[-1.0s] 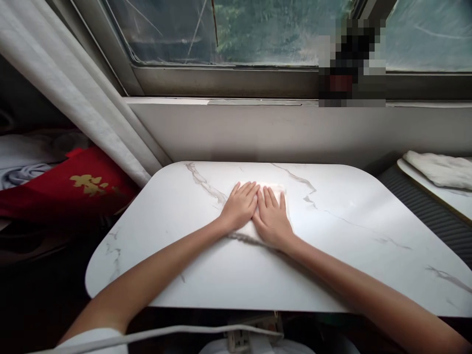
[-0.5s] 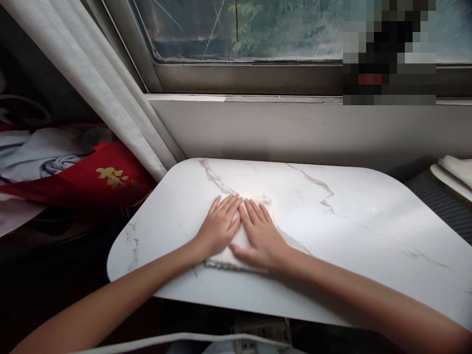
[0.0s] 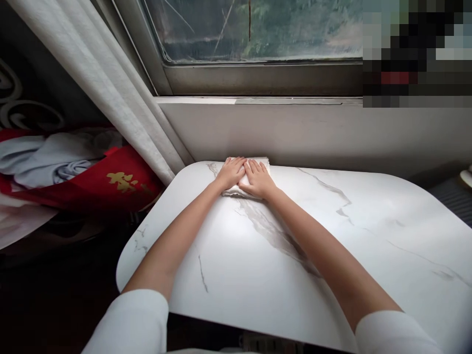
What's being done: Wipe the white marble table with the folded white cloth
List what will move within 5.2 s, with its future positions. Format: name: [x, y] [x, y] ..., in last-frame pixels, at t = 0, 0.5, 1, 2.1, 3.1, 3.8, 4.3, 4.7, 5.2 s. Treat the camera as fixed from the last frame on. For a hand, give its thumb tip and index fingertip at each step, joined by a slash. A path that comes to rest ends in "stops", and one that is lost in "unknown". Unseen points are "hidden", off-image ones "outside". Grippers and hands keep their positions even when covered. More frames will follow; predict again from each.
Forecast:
folded white cloth: [246, 176] [210, 251] [193, 202] [163, 270] [242, 214] [291, 203] [313, 201] [371, 294] [351, 194]
left hand: [245, 168]/[247, 161] [207, 235]/[220, 215] [192, 188]/[197, 173] [161, 248]/[174, 221] [238, 209]/[243, 189] [300, 210]/[295, 181] [325, 214]/[310, 182] outside/[371, 255] [376, 206]/[349, 173]
right hand: [238, 184]/[245, 163] [186, 284]/[208, 225] [170, 215]/[189, 180] [143, 272]/[163, 228] [242, 210]/[241, 188] [289, 193]/[283, 179] [310, 196]/[304, 180] [369, 289]/[367, 251] [353, 187]/[345, 173]

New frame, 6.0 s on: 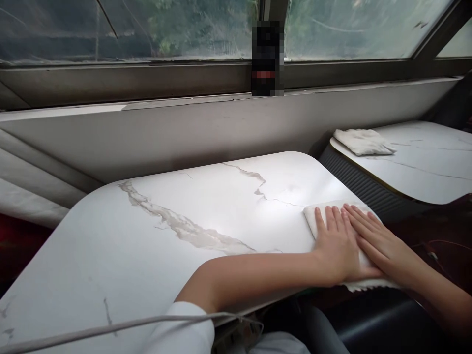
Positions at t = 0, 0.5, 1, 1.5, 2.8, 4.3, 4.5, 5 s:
folded white cloth: [350, 246] [308, 171] [322, 195] [301, 226] [238, 250] [166, 211] [165, 187] [131, 273]
left hand: [392, 272]/[347, 213] [326, 177]/[306, 156] [346, 205]/[318, 172] [317, 211]/[303, 192] [236, 234]/[238, 213] [161, 203]/[166, 188] [157, 182]/[163, 172] [126, 261]/[142, 232]
right hand: [357, 238]/[346, 214] [310, 164]/[303, 156] [325, 187]/[315, 172] [301, 220]/[296, 196] [240, 239]/[234, 213] [159, 214]/[161, 192] [154, 191]/[160, 173] [114, 287]/[128, 243]

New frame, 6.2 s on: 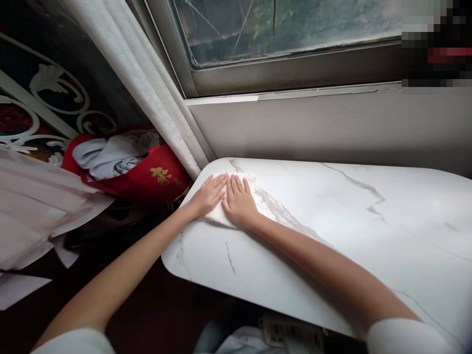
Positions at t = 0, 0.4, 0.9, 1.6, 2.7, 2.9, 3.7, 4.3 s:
folded white cloth: [224, 200] [247, 246] [272, 170] [326, 304] [342, 223] [377, 287] [361, 180] [468, 310]
left hand: [223, 192]/[230, 178] [246, 233]/[252, 210] [269, 164]/[270, 154] [322, 294]/[328, 254] [343, 212]/[336, 191] [382, 282]/[369, 243] [364, 169]/[358, 158] outside/[458, 256]
right hand: [224, 196]/[228, 178] [246, 239]/[245, 212] [271, 164]/[273, 152] [322, 302]/[312, 256] [346, 218]/[337, 194] [387, 285]/[384, 246] [366, 172]/[359, 161] outside

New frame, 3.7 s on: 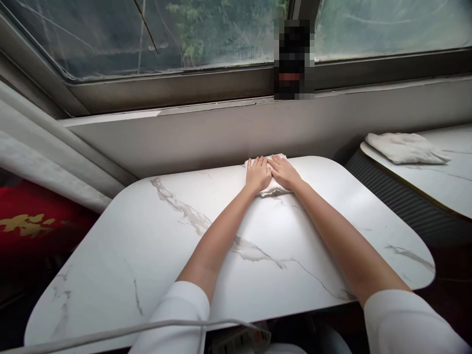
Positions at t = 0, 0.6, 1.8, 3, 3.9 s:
folded white cloth: [270, 175] [320, 258] [321, 176] [283, 172] [285, 274]
left hand: [268, 166]/[265, 158] [326, 248]/[316, 219] [323, 169]/[312, 158] [284, 166]/[278, 156] [288, 261]/[288, 229]
right hand: [270, 168]/[266, 160] [324, 255]/[319, 225] [324, 168]/[314, 160] [287, 165]/[279, 157] [284, 267]/[278, 232]

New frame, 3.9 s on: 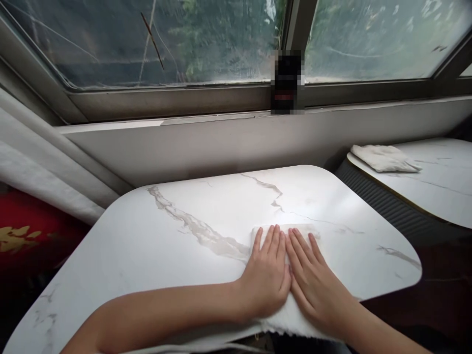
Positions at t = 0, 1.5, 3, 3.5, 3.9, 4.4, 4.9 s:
folded white cloth: [291, 279] [223, 261] [177, 218] [151, 205] [89, 296] [144, 208] [143, 259]
left hand: [292, 266]/[290, 235] [217, 249]/[221, 221] [175, 207]/[181, 194] [145, 198]/[153, 191] [80, 272]/[99, 252] [142, 196]/[148, 188] [139, 240]/[151, 222]
right hand: [289, 272]/[282, 238] [290, 93]/[293, 88] [172, 214]/[176, 197] [142, 206]/[151, 189] [61, 309]/[86, 258] [140, 202]/[146, 188] [135, 255]/[144, 226]

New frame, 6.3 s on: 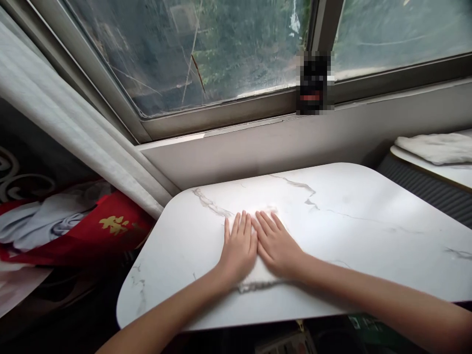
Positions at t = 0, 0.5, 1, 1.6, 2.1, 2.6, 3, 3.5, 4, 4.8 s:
folded white cloth: [255, 250] [268, 223] [265, 188] [322, 274] [301, 195] [316, 199] [407, 254] [359, 186] [360, 199] [316, 204]
left hand: [255, 233]/[254, 214] [266, 208]/[263, 196] [264, 179]/[261, 173] [326, 263]/[310, 232] [298, 184]/[294, 176] [316, 188]/[308, 178] [422, 241]/[392, 214] [359, 177]/[346, 168] [362, 187]/[352, 176] [311, 189]/[308, 182]
right hand: [256, 243]/[249, 220] [266, 216]/[262, 199] [266, 184]/[262, 175] [322, 269]/[311, 237] [300, 187]/[294, 177] [316, 192]/[307, 181] [416, 247]/[393, 219] [359, 177]/[347, 170] [366, 191]/[353, 179] [314, 195]/[307, 183]

